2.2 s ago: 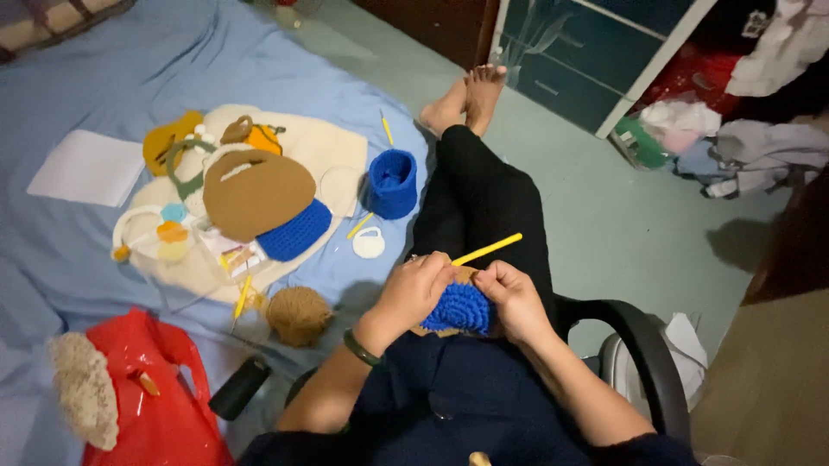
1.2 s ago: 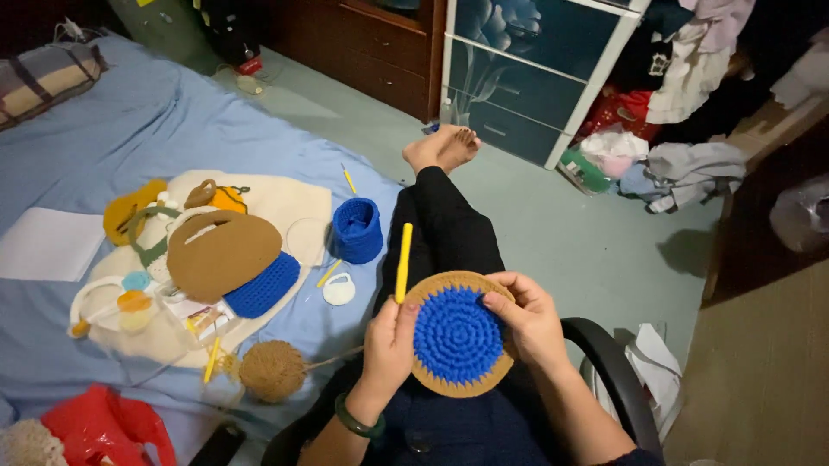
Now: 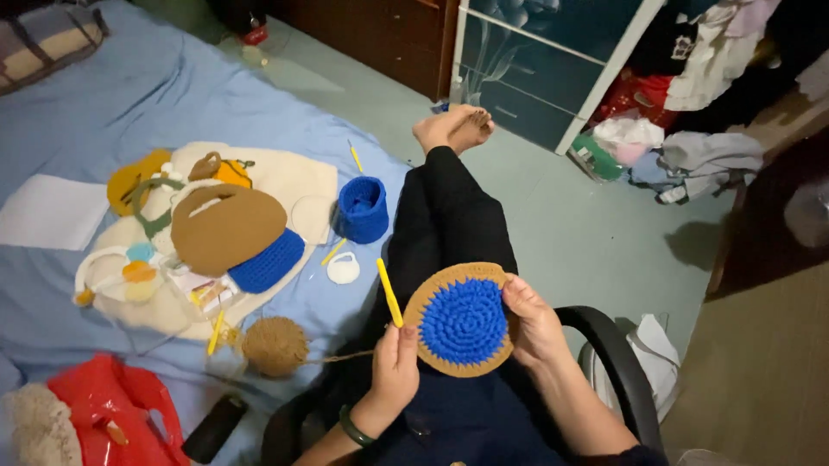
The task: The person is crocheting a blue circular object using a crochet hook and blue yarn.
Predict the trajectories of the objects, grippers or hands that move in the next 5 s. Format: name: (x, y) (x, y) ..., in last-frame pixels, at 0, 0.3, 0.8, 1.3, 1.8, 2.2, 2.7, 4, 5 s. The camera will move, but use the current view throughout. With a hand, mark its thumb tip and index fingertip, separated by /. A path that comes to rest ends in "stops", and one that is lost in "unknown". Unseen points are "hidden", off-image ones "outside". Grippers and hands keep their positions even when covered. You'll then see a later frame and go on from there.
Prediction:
blue crochet circle with tan rim: (462, 320) (441, 328) (454, 337) (475, 330) (464, 303) (462, 301) (420, 323) (425, 357) (427, 364)
yellow crochet hook: (390, 295) (372, 285) (394, 300) (484, 397) (501, 423) (495, 416) (365, 252) (438, 290) (418, 283)
left hand: (412, 330)/(422, 330) (390, 322)/(403, 332) (410, 332)/(412, 337) (457, 359)/(461, 351) (477, 370)/(499, 356) (472, 364)/(487, 342) (372, 284)/(380, 317) (429, 321)/(416, 327) (416, 320)/(424, 327)
right hand: (505, 290)/(490, 281) (486, 298)/(469, 295) (523, 295)/(476, 304) (525, 284)/(472, 267) (525, 272)/(479, 242) (518, 271)/(475, 269) (476, 300)/(459, 283) (450, 318)/(445, 311) (451, 350)/(447, 316)

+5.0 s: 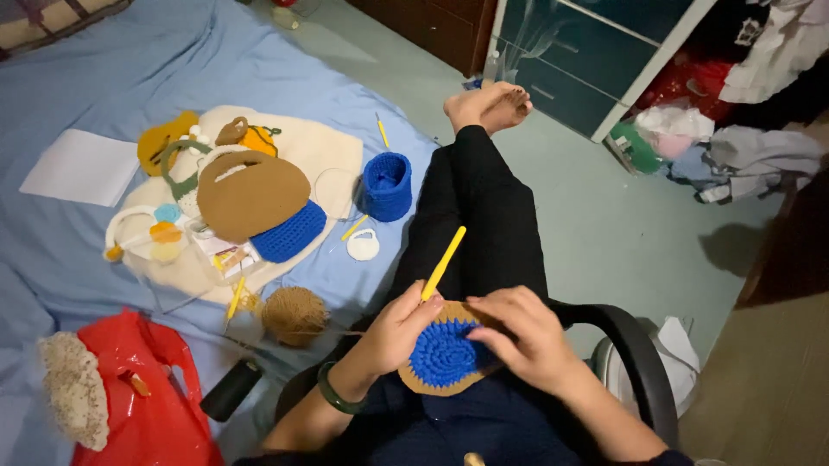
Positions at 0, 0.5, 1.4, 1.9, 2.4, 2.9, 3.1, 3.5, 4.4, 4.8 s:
blue crochet circle with tan rim: (446, 349) (438, 360) (447, 362) (448, 358) (459, 361) (451, 332) (467, 346) (441, 295) (442, 307) (418, 335)
yellow crochet hook: (442, 265) (454, 285) (462, 289) (461, 278) (460, 270) (406, 242) (431, 253) (370, 241) (374, 247) (353, 246)
left hand: (438, 303)/(444, 311) (438, 317)/(450, 324) (458, 307)/(436, 329) (453, 293)/(427, 333) (450, 296)/(442, 322) (409, 260)/(421, 289) (424, 268)/(438, 300) (389, 244)/(407, 278) (380, 261)/(405, 285) (365, 262)/(390, 289)
right hand: (472, 337)/(471, 303) (459, 345)/(457, 334) (464, 324)/(487, 337) (480, 304)/(474, 322) (454, 299)/(453, 321) (477, 295)/(480, 308) (510, 263)/(509, 300) (477, 302)/(469, 298) (490, 297)/(487, 300) (453, 371)/(444, 353)

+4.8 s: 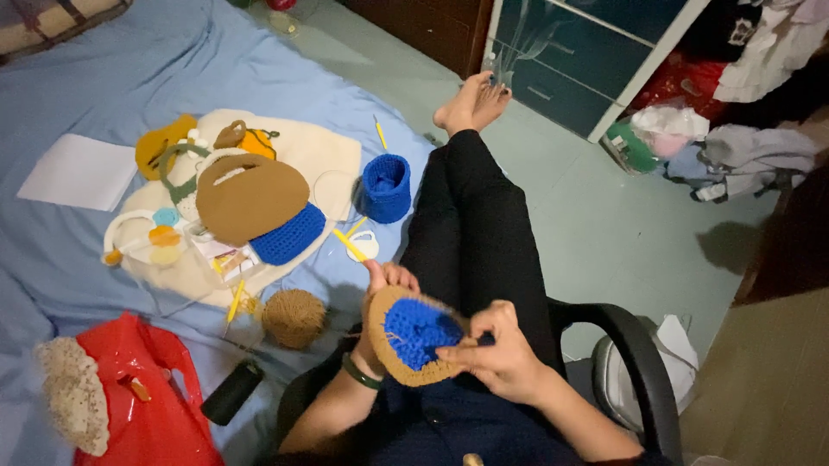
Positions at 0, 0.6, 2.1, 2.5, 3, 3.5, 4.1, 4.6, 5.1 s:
blue crochet circle with tan rim: (418, 335) (425, 331) (433, 338) (431, 337) (431, 339) (444, 346) (463, 307) (495, 313) (496, 318)
yellow crochet hook: (352, 247) (314, 271) (482, 311) (476, 311) (458, 310) (485, 327) (503, 278) (519, 278) (530, 296)
tan crocheted handbag: (253, 199) (253, 199) (253, 199) (253, 199) (253, 199) (253, 199) (253, 199) (221, 199) (253, 222)
left hand: (365, 263)/(390, 289) (330, 287)/(375, 299) (442, 318)/(463, 279) (445, 294)/(462, 277) (456, 286)/(467, 277) (387, 264)/(357, 237) (386, 296)/(377, 317) (272, 235)/(266, 213) (270, 229)/(258, 210)
right hand: (454, 370)/(444, 353) (476, 358)/(480, 332) (470, 326)/(476, 289) (464, 330)/(468, 299) (450, 331)/(456, 302) (471, 341)/(468, 329) (495, 287)/(488, 281) (514, 280)/(507, 287) (474, 85)/(476, 102)

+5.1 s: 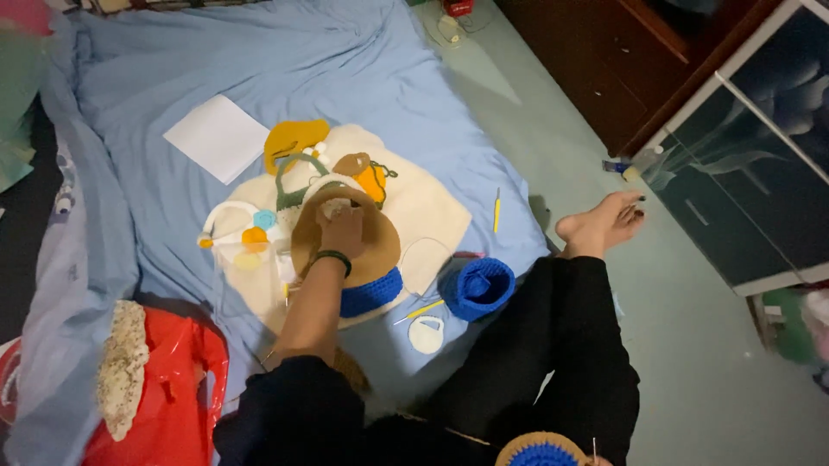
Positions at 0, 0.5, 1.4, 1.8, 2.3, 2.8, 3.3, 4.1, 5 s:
blue crochet circle with tan rim: (543, 453) (537, 439) (547, 464) outside outside outside outside stops
yellow crochet hook: (595, 456) (590, 439) (603, 459) outside outside outside stops
tan crocheted handbag: (350, 239) (370, 245) (438, 427) outside outside outside outside outside (474, 436)
left hand: (360, 239)/(359, 215) (366, 228)/(360, 217) (431, 350)/(447, 301) (430, 391)/(473, 349) (478, 393)/(486, 359) (474, 397)/(493, 364) (400, 388)/(500, 398) (405, 377)/(491, 388) (529, 315)/(498, 337)
right hand: (653, 192)/(640, 203) (653, 187)/(651, 205) (595, 462)/(584, 461) outside outside outside outside outside outside

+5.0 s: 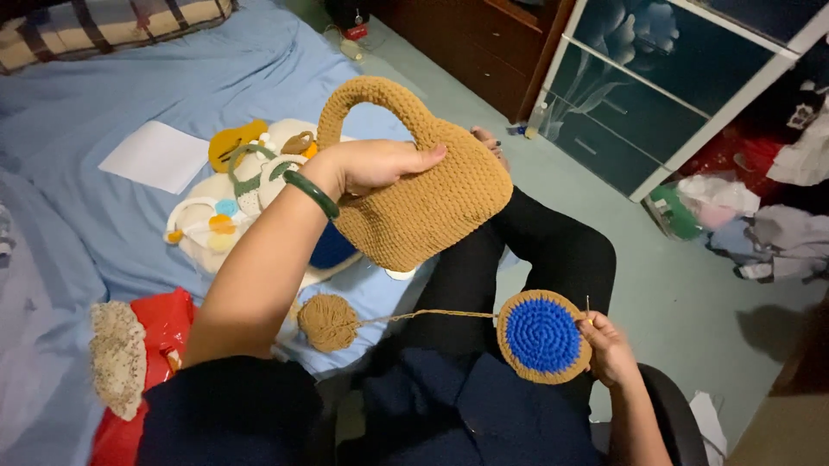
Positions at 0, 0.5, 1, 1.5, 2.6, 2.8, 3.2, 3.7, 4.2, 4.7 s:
blue crochet circle with tan rim: (543, 337) (543, 337) (538, 339) (539, 336) (507, 354) (493, 371) (505, 396) (500, 390) (499, 378) (509, 374)
yellow crochet hook: (588, 320) (589, 318) (582, 319) (583, 316) (550, 323) (540, 335) (543, 365) (533, 372) (535, 339) (545, 347)
tan crocheted handbag: (417, 192) (423, 201) (426, 214) (430, 214) (307, 280) (317, 284) stops
left hand: (439, 152)/(430, 191) (445, 161)/(430, 202) (456, 179)/(419, 213) (455, 175)/(443, 208) (370, 245)/(364, 239) (476, 311)/(480, 314) (494, 380)/(492, 374) (488, 403)/(509, 352) (496, 356)/(501, 301) (505, 361)/(511, 302)
right hand: (584, 322)/(574, 324) (583, 323)/(577, 325) (577, 324)/(573, 328) (578, 322)/(572, 324) (535, 336)/(532, 338) (525, 353)/(520, 349) (532, 388)/(533, 352) (517, 394)/(532, 366) (538, 345)/(527, 327) (546, 358)/(525, 343)

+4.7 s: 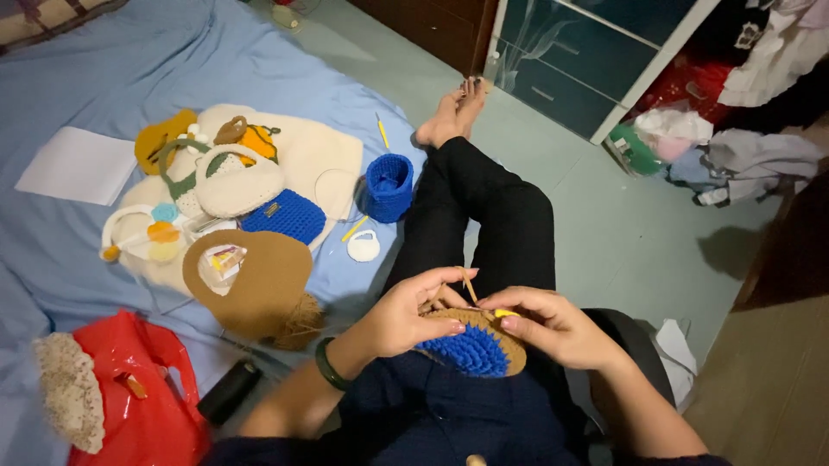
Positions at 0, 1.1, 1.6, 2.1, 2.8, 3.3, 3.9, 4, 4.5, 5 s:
blue crochet circle with tan rim: (470, 346) (451, 352) (447, 355) (446, 356) (441, 356) (450, 339) (473, 295) (474, 296) (480, 287) (438, 340)
yellow crochet hook: (503, 313) (491, 317) (512, 311) (508, 316) (499, 320) (500, 314) (476, 315) (478, 317) (479, 307) (493, 311)
left hand: (465, 334)/(467, 271) (456, 328)/(459, 272) (457, 333)/(466, 276) (453, 332)/(469, 283) (453, 327)/(468, 279) (456, 321)/(470, 269) (445, 302)/(455, 272) (447, 304)/(454, 281) (460, 310)/(445, 258) (439, 319)/(449, 268)
right hand: (504, 324)/(483, 312) (504, 322)/(480, 315) (517, 317)/(484, 321) (507, 332)/(479, 312) (495, 332)/(477, 309) (502, 324)/(480, 301) (482, 332)/(476, 311) (480, 332)/(474, 315) (479, 322)/(480, 305) (503, 326)/(499, 319)

